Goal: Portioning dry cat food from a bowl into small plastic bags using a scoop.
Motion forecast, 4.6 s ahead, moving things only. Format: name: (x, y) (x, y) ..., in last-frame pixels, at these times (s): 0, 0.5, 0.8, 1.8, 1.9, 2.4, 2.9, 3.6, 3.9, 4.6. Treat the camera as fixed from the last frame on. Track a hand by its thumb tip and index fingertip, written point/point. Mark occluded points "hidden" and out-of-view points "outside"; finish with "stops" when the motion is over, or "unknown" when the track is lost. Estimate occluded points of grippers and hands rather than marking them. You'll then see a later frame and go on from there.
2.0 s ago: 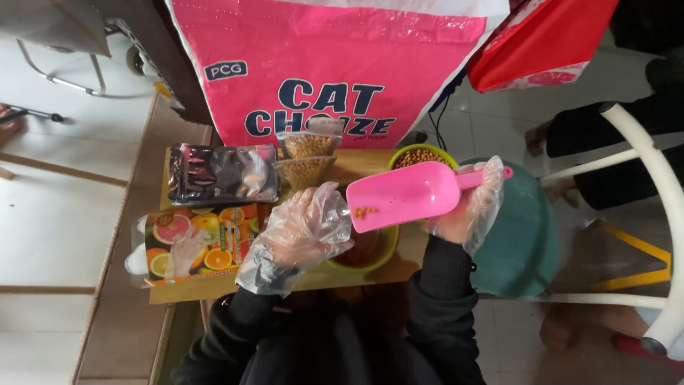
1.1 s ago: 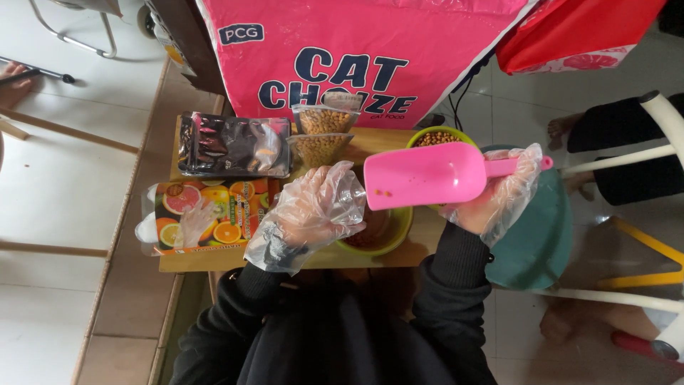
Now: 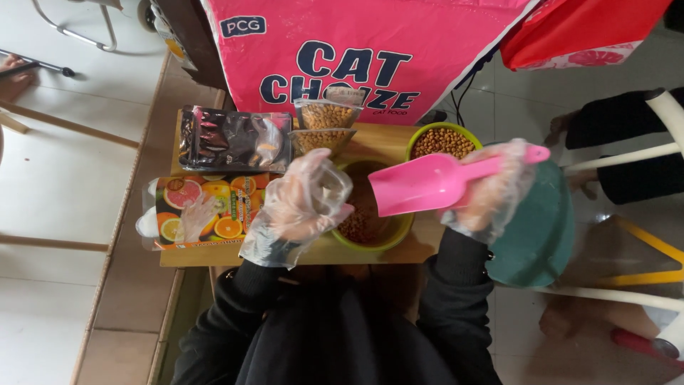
pink plastic scoop: (425, 183) (364, 191) (386, 195) (381, 198) (388, 199) (424, 194) (448, 175) (436, 168) (434, 170) (430, 166)
small clear and silver plastic bag: (328, 189) (309, 193) (308, 192) (315, 191) (315, 191) (318, 189) (341, 193) stops
left hand: (348, 221)/(328, 150) (345, 204)/(320, 157) (345, 203)/(320, 156) (343, 212)/(324, 160) (341, 213)/(322, 160) (344, 215)/(325, 161) (348, 210)/(337, 154) (345, 220)/(345, 158) (346, 216)/(342, 156) (350, 215)/(343, 156)
right hand: (519, 153)/(505, 154) (372, 176)/(377, 203) (410, 159)/(396, 182) (453, 162)/(426, 177) (460, 160)/(434, 175) (524, 166)/(489, 181) (547, 162)/(550, 155) (535, 154)/(507, 163) (535, 149)/(507, 166) (535, 149)/(497, 165)

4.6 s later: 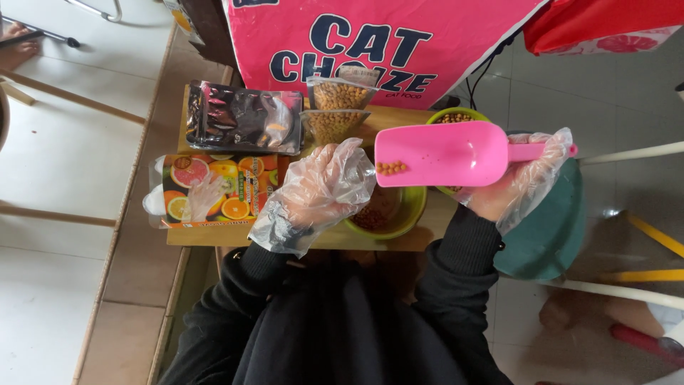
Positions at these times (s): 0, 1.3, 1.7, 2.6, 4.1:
pink plastic scoop: (449, 154) (432, 173) (394, 185) (400, 189) (458, 162)
small clear and silver plastic bag: (353, 176) (323, 180) (318, 179) (325, 179) (355, 184)
left hand: (361, 202)/(356, 141) (338, 209)/(322, 134) (342, 201)/(312, 142) (358, 204)/(335, 147) (373, 210)/(355, 144)
right hand: (566, 139)/(522, 155) (541, 136)/(497, 137) (414, 179)/(410, 189) (487, 153)/(455, 167) (576, 151)/(545, 154)

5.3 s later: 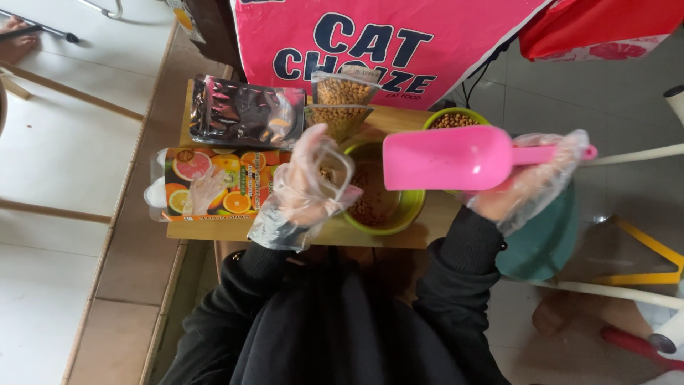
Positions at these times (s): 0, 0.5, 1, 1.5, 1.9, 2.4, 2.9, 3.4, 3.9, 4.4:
pink plastic scoop: (455, 158) (412, 172) (397, 190) (390, 186) (386, 178) (387, 178) (386, 179) (388, 179) (387, 177) (398, 173)
small clear and silver plastic bag: (331, 172) (321, 185) (322, 193) (345, 159) (351, 172) stops
left hand: (362, 187)/(324, 127) (331, 212)/(305, 161) (351, 228)/(298, 153) (355, 202)/(360, 140) (354, 206)/(365, 166) (352, 203)/(360, 151) (352, 202)/(357, 157) (356, 200)/(357, 155) (355, 208)/(361, 160) (352, 196)/(357, 155)
right hand: (583, 146)/(546, 157) (494, 139)/(484, 147) (463, 166)/(429, 175) (449, 137)/(428, 155) (426, 113)/(419, 122) (435, 120)/(419, 140) (438, 121)/(425, 141) (437, 122)/(428, 141) (441, 119)/(430, 136) (460, 120)/(453, 132)

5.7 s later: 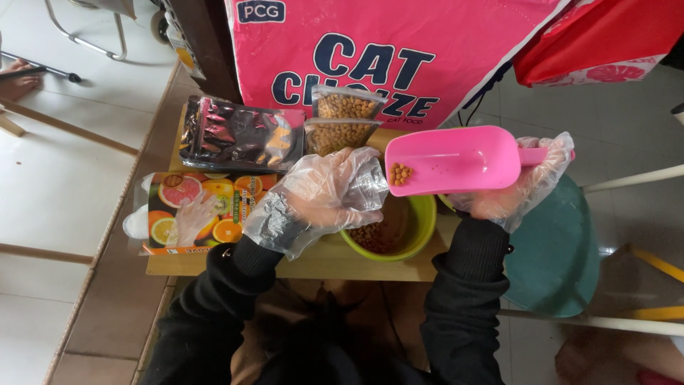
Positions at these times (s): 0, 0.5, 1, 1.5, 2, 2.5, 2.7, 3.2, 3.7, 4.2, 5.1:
pink plastic scoop: (461, 160) (460, 163) (460, 161) (459, 160) (461, 163) (463, 162) (461, 167) (462, 171) (458, 180) (447, 175) (408, 183)
left hand: (379, 214)/(374, 150) (379, 216)/(374, 151) (378, 214)/(373, 150) (378, 215)/(374, 150) (378, 214)/(373, 150) (377, 214)/(373, 148) (378, 215)/(374, 149) (378, 214)/(374, 149) (377, 214)/(378, 151) (376, 212)/(383, 179) (360, 201)/(366, 156)
right hand: (557, 156)/(541, 163) (553, 158)/(545, 155) (557, 153)/(541, 148) (560, 149)/(546, 152) (565, 152)/(555, 153) (561, 163)/(567, 147) (564, 162)/(571, 146) (572, 170)/(589, 147) (536, 162)/(580, 182) (531, 168)/(583, 188) (432, 174)/(424, 170)

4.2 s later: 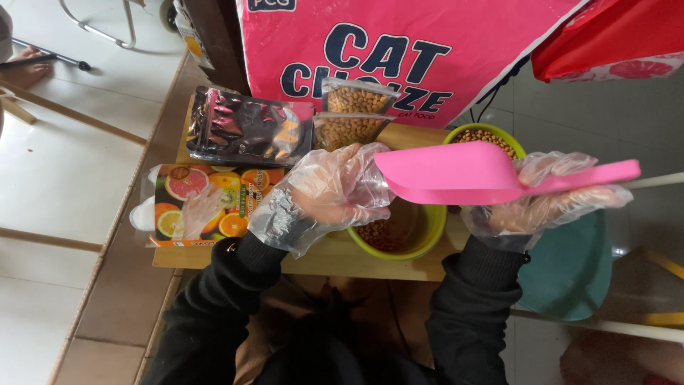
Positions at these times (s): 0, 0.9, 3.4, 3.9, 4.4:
pink plastic scoop: (462, 175) (420, 183) (491, 131) (485, 133) (486, 153)
left hand: (385, 212)/(393, 176) (370, 200)/(377, 153) (365, 185)/(377, 142) (343, 146)/(379, 137) (373, 196)/(378, 146)
right hand: (551, 170)/(610, 195) (446, 174)/(437, 170) (623, 104)/(591, 113) (605, 117)/(602, 99) (586, 127)/(608, 101)

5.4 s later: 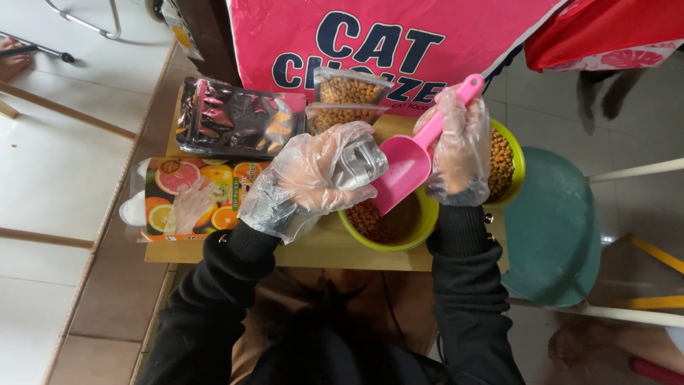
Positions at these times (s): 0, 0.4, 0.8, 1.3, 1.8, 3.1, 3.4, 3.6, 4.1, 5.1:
pink plastic scoop: (402, 170) (399, 176) (419, 170) (470, 147) (472, 135) (471, 137) (475, 141) (453, 159) (408, 174) (421, 171)
left hand: (376, 197)/(371, 132) (374, 195)/(371, 124) (370, 198)/(372, 129) (373, 194)/(368, 129) (332, 139)/(369, 128) (343, 136)/(378, 129) (373, 198)/(374, 129) (375, 197)/(374, 129) (372, 203)/(373, 142) (360, 198)/(374, 153)
right hand: (451, 94)/(436, 104) (433, 95)/(427, 106) (471, 88)/(465, 100) (559, 105)/(553, 111) (573, 132)/(574, 107) (560, 133)/(593, 124) (588, 117)/(599, 107) (584, 96)/(548, 116) (459, 92)/(449, 99) (481, 88)/(470, 103)

